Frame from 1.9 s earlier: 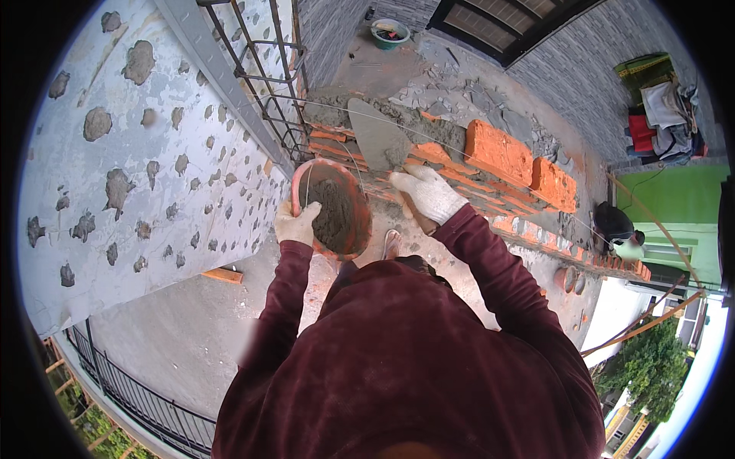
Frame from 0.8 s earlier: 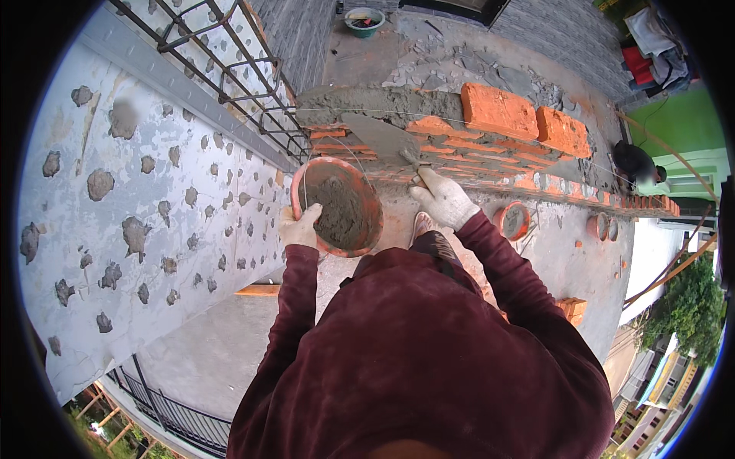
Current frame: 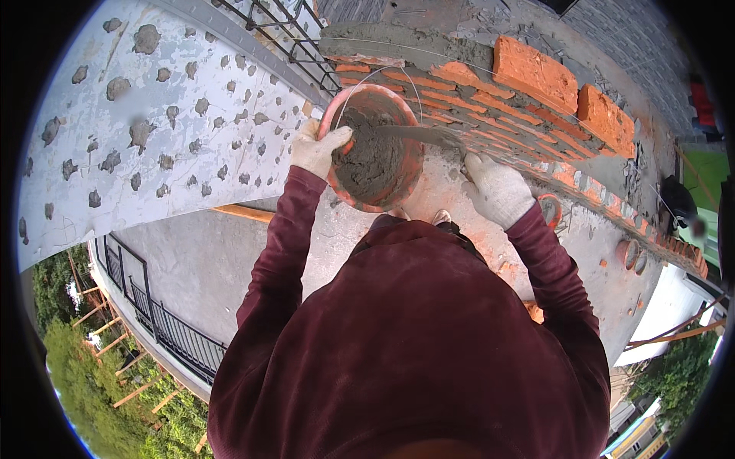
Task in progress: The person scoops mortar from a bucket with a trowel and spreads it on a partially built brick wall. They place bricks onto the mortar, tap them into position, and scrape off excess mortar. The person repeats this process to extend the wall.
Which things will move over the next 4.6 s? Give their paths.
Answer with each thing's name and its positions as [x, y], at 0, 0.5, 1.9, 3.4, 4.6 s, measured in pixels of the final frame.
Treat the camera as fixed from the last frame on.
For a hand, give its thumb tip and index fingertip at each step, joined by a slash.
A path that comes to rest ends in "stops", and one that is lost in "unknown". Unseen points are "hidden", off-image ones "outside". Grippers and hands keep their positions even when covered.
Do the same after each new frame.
pink mortar bucket: [371, 147] [457, 203] [347, 155] [476, 247] [464, 215]
steel trowel with wooden handle: [431, 137] [454, 170] [536, 66] [422, 362] [429, 332]
full orange brick: hidden hidden hidden [430, 312] [394, 288]
left hand: [347, 132]/[336, 131] [403, 154]/[369, 154] [347, 157]/[338, 149] [453, 215]/[451, 208] [393, 298]/[379, 290]
right hand: [471, 182]/[473, 164] [481, 221]/[484, 207] [528, 140]/[537, 130] [413, 350]/[410, 351] [407, 345]/[409, 345]

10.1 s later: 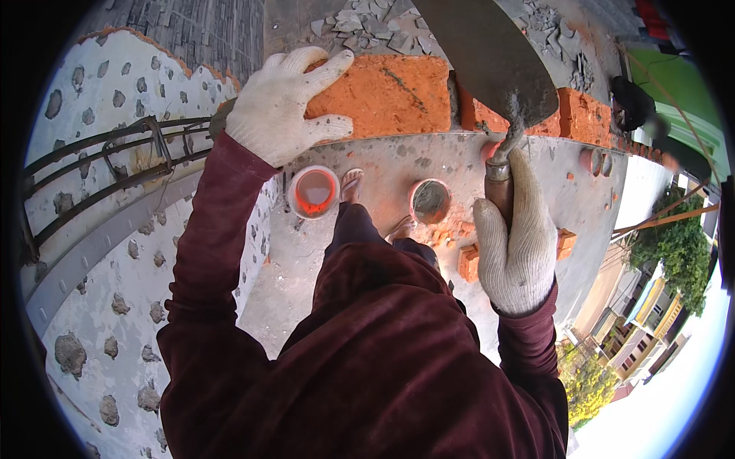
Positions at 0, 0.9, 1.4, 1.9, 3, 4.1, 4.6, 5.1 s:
steel trowel with wooden handle: [496, 71] [454, 56] [370, 87] [542, 154] [423, 71] [489, 137] [429, 165] [617, 140]
full orange brick: [381, 98] [367, 97] [370, 94] [369, 89] [358, 93] [375, 88] [372, 88] [378, 90]
left hand: [332, 120]/[344, 57] [303, 87]/[302, 30] [307, 112]/[295, 54] [310, 117]/[307, 46] [311, 129]/[320, 57] [336, 134]/[343, 92] [330, 107]/[337, 81] [399, 159]/[407, 99]
right hand: [480, 206]/[509, 153] [455, 191]/[478, 132] [391, 195]/[408, 143] [479, 232]/[491, 210] [399, 182]/[426, 147] [494, 171]/[499, 153] [435, 192]/[442, 179] [608, 221]/[618, 200]

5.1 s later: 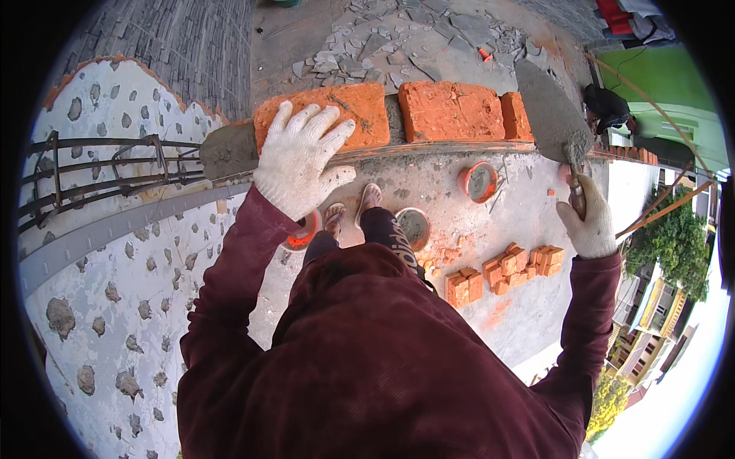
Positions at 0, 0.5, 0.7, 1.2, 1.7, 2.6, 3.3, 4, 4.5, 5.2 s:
pink mortar bucket: [411, 228] [411, 228] [411, 228] [411, 228] [411, 228] [411, 228] [411, 228] [410, 243] [372, 254] [384, 220]
steel trowel with wooden handle: [557, 124] [370, 76] [359, 96] [449, 94] [465, 105] [593, 107] [435, 297] [449, 294] [429, 281] [449, 335]
left hand: [346, 173]/[348, 121] [362, 204]/[345, 145] [368, 211]/[348, 149] [369, 202]/[346, 144] [375, 197]/[349, 151] [374, 197]/[356, 138] [382, 251]/[368, 232] [400, 235]/[387, 236] [343, 245]/[329, 237] [363, 233]/[354, 227]
right hand: [564, 204]/[571, 182] [396, 49]/[418, 61] [375, 70]/[398, 80] [473, 69]/[493, 77] [489, 73]/[503, 82] [598, 100]/[584, 75] [419, 317]/[416, 318] [450, 325]/[453, 321] [437, 313]/[436, 306] [442, 353]/[439, 352]

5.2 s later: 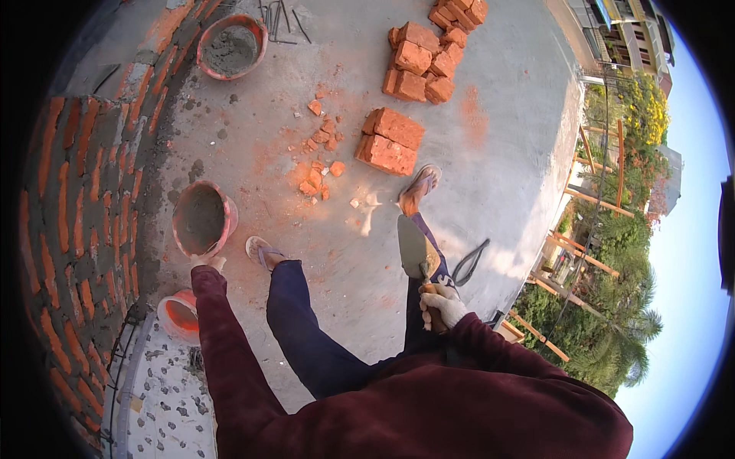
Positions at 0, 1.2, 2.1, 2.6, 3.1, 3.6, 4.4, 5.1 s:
pink mortar bucket: [204, 221] hidden [222, 223] stops
steel trowel with wooden handle: [415, 255] [475, 167] [529, 120] [393, 432] outside outside [149, 438] [128, 437]
half brick with white spot: hidden [449, 50] [534, 179] [465, 402] outside hidden hidden hidden
left hand: [214, 252]/[210, 253] [451, 59]/[441, 32] [520, 163]/[519, 159] [426, 427]/[442, 400] outside outside [152, 441]/[145, 431] [128, 440]/[121, 427]
right hand: [424, 296]/[422, 292] [476, 175]/[472, 180] [536, 191]/[533, 160] [473, 387]/[462, 381] outside unknown

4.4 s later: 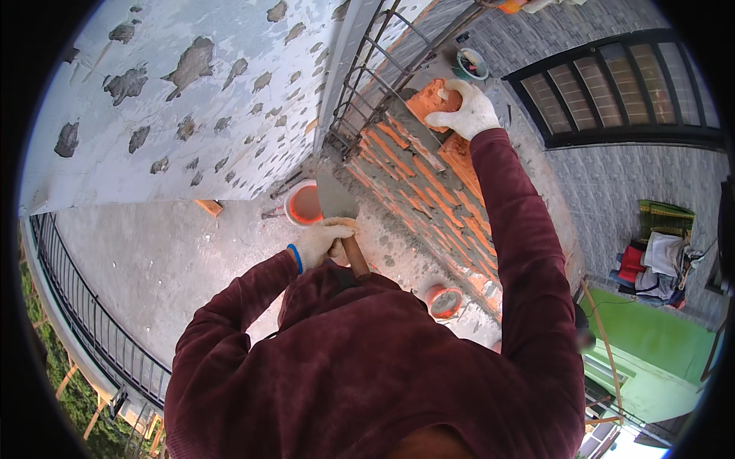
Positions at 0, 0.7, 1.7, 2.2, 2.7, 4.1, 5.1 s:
pink mortar bucket: [359, 276] [359, 276] [359, 276] [359, 276] [359, 276] [359, 276] [389, 314]
steel trowel with wooden handle: [338, 204] [356, 178] [355, 185] [368, 198] [398, 308] [401, 302] [390, 327]
left hand: [349, 231]/[355, 227] [370, 204]/[375, 201] [370, 210]/[374, 207] [385, 232]/[390, 229] [364, 293]/[362, 294] [342, 266]/[329, 245] [389, 296]/[379, 284]
right hand: [430, 120]/[450, 85] [417, 122]/[438, 88] [425, 109]/[433, 82] [446, 209]/[443, 197] [364, 333]/[369, 329] [384, 325]/[388, 325] [400, 352]/[404, 344]

